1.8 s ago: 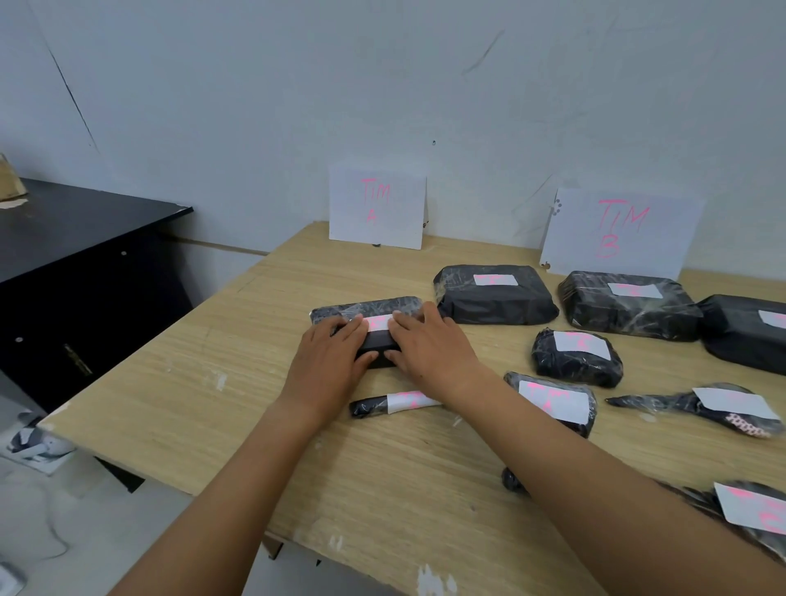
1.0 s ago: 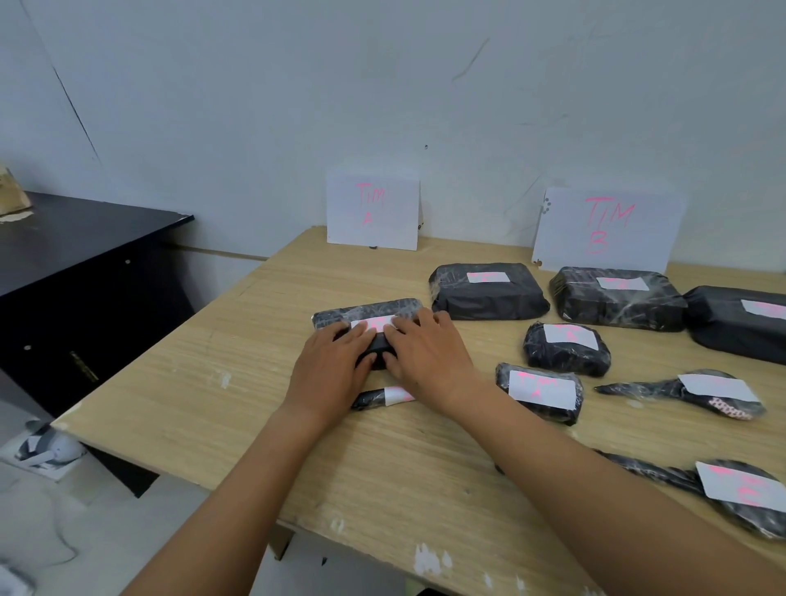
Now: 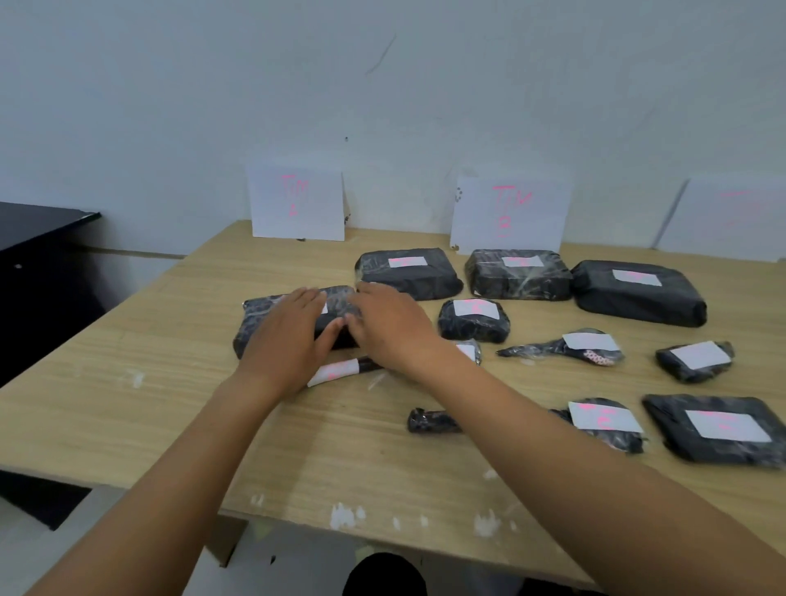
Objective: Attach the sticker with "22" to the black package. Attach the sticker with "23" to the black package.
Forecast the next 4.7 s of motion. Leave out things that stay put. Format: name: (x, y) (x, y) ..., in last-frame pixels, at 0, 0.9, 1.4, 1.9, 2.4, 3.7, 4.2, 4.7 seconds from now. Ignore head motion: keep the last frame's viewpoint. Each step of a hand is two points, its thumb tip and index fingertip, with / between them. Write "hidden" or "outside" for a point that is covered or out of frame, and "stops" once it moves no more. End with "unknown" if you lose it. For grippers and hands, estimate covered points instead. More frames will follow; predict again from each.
left hand: (339, 318)/(326, 290) outside outside outside outside outside outside outside
right hand: (349, 313)/(352, 304) outside outside outside outside outside outside outside

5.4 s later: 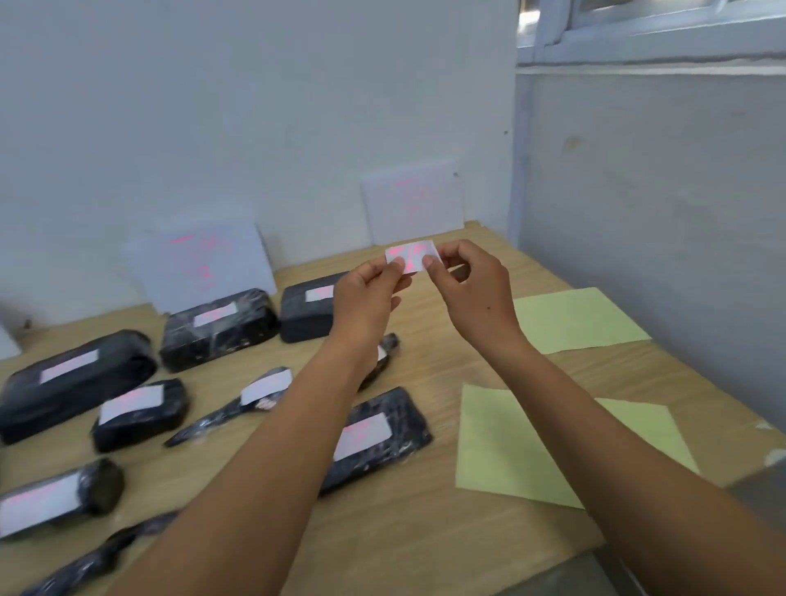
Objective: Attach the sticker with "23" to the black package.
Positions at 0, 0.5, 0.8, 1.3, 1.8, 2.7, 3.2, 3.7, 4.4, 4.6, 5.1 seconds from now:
white sticker with pink writing: (413, 256) (181, 387) outside outside outside outside outside outside outside outside outside
left hand: (402, 257)/(408, 260) (190, 351)/(209, 353) (16, 437)/(20, 403) outside outside outside outside outside outside outside outside
right hand: (425, 254)/(426, 255) (225, 339)/(240, 354) (71, 408)/(96, 433) (12, 561)/(35, 583) (33, 576)/(52, 585) (48, 571)/(69, 549) outside outside outside outside outside

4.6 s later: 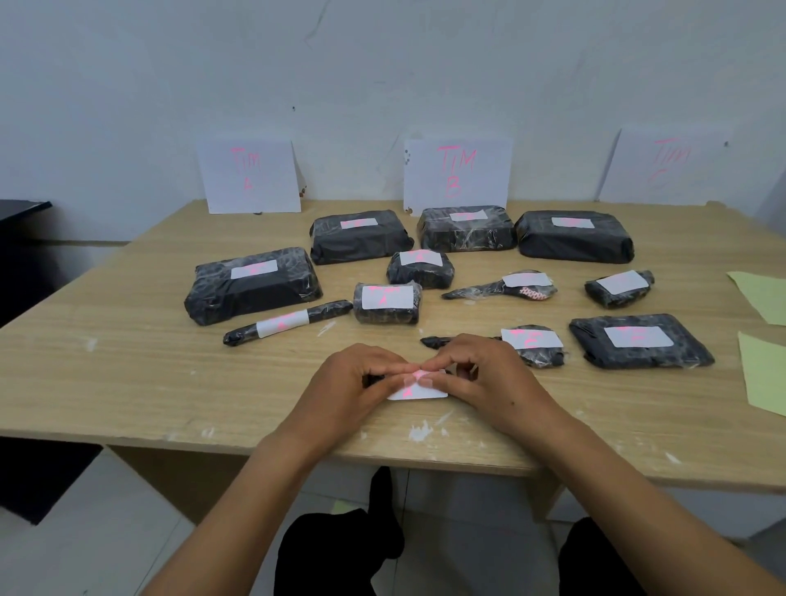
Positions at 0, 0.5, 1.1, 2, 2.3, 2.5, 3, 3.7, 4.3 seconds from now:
left hand: (416, 378)/(429, 366) (415, 385)/(424, 363) (418, 382)/(423, 364) (418, 391)/(422, 368) (410, 394)/(401, 365) (405, 396)/(411, 356) (411, 394)/(414, 365) (409, 393)/(414, 366) (395, 386)/(399, 361)
right hand: (419, 380)/(416, 370) (423, 388)/(416, 369) (420, 380)/(415, 374) (419, 388)/(409, 367) (425, 393)/(421, 371) (428, 396)/(431, 375) (422, 394)/(418, 372) (422, 395)/(415, 356) (434, 381)/(429, 361)

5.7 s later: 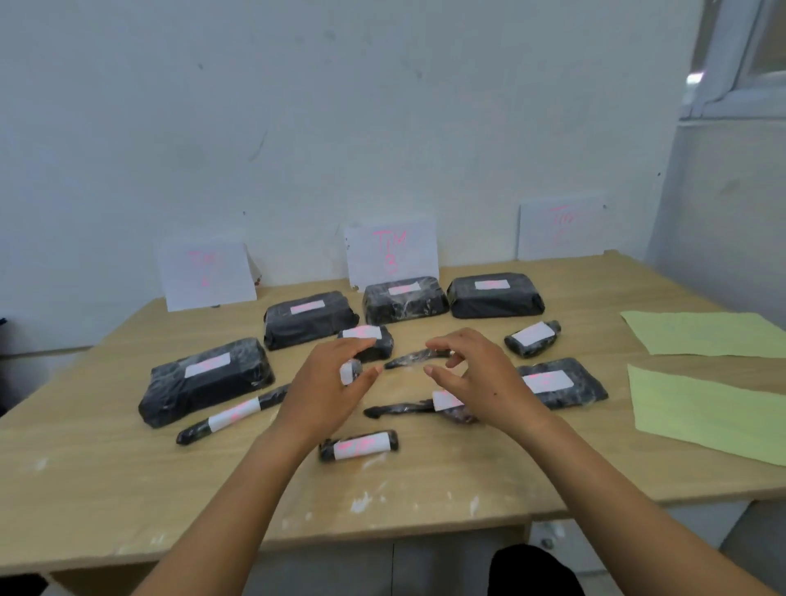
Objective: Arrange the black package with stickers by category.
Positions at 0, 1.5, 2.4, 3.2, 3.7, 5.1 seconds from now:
large matte black box package: (495, 295) (530, 292) (575, 273) (584, 268) stops
glossy taped black box package: (405, 300) (405, 300) (405, 300) (405, 300) (409, 298) (389, 302)
left hand: (381, 364)/(377, 335) (511, 295)/(511, 280) (562, 270)/(558, 254) (512, 261)/(501, 246) (399, 293)/(394, 281) (366, 306)/(367, 289)
right hand: (424, 364)/(421, 340) (568, 289)/(557, 279) (610, 269)/(608, 253) (518, 258)/(517, 241) (440, 286)/(436, 273) (389, 297)/(392, 282)

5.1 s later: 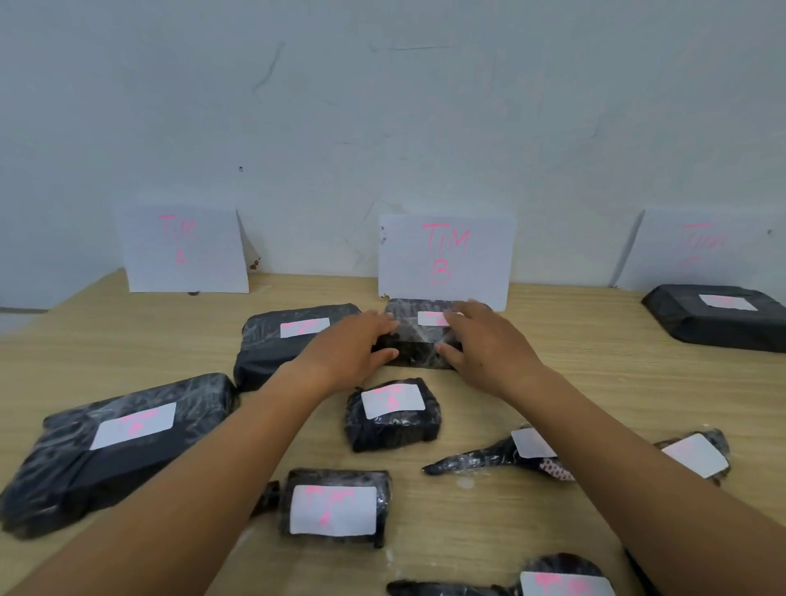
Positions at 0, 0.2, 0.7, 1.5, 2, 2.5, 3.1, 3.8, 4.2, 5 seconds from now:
matte black box package: (295, 342) (295, 342) (301, 335) (173, 320) (165, 313) (157, 312) stops
small rounded black package: (392, 413) (392, 413) (392, 413) (392, 413) (392, 413) (392, 413) (392, 413) (378, 414) (393, 404) (443, 379)
left hand: (397, 348)/(400, 316) (350, 352)/(347, 319) (261, 349)/(278, 319) (118, 332)/(134, 307) (120, 322)/(130, 302) (101, 440)/(122, 383) (118, 479)/(119, 414) (297, 431)/(302, 391) (374, 439)/(375, 397) (426, 402)/(424, 358)
right hand: (435, 340)/(440, 313) (375, 337)/(373, 304) (333, 340)/(323, 328) (182, 329)/(177, 307) (177, 329)/(179, 302) (146, 395)/(161, 361) (187, 459)/(199, 402) (357, 421)/(357, 374) (407, 437)/(405, 379) (466, 402)/(467, 358)

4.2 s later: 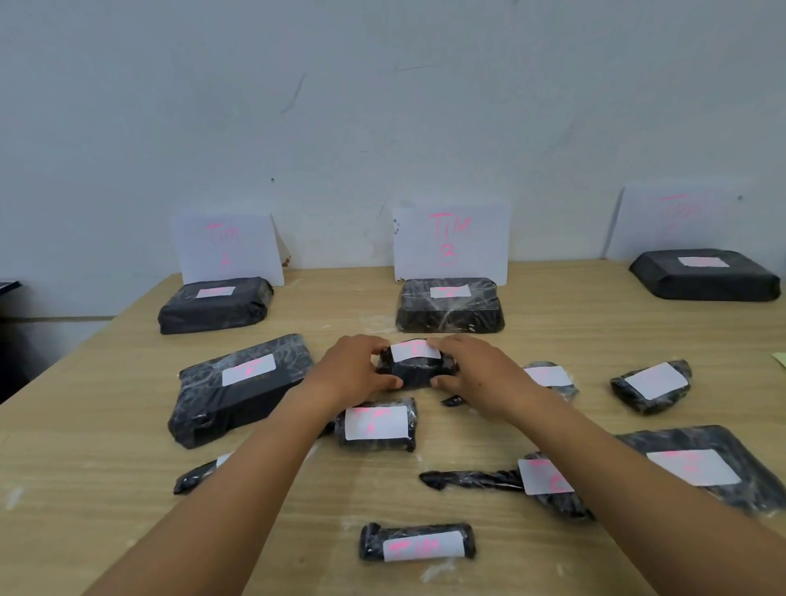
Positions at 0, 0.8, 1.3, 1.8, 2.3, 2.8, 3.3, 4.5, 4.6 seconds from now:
small rounded black package: (416, 361) (457, 341) stops
small rectangular black package: (377, 424) (377, 424) (377, 424) (381, 424) (330, 478) (110, 560) (69, 489) (198, 333) (202, 329)
left hand: (404, 380)/(402, 351) (443, 352)/(439, 320) (390, 389)/(395, 373) (376, 454)/(373, 392) (322, 522)/(307, 451) outside/(69, 553) (34, 532)/(21, 476) (186, 352)/(165, 314) (188, 347)/(170, 318)
right hand: (430, 377)/(425, 336) (475, 349)/(475, 317) (403, 387)/(401, 361) (393, 456)/(387, 378) (355, 516)/(362, 470) (146, 590)/(185, 556) (84, 508)/(109, 477) (200, 344)/(218, 333) (204, 339)/(226, 334)

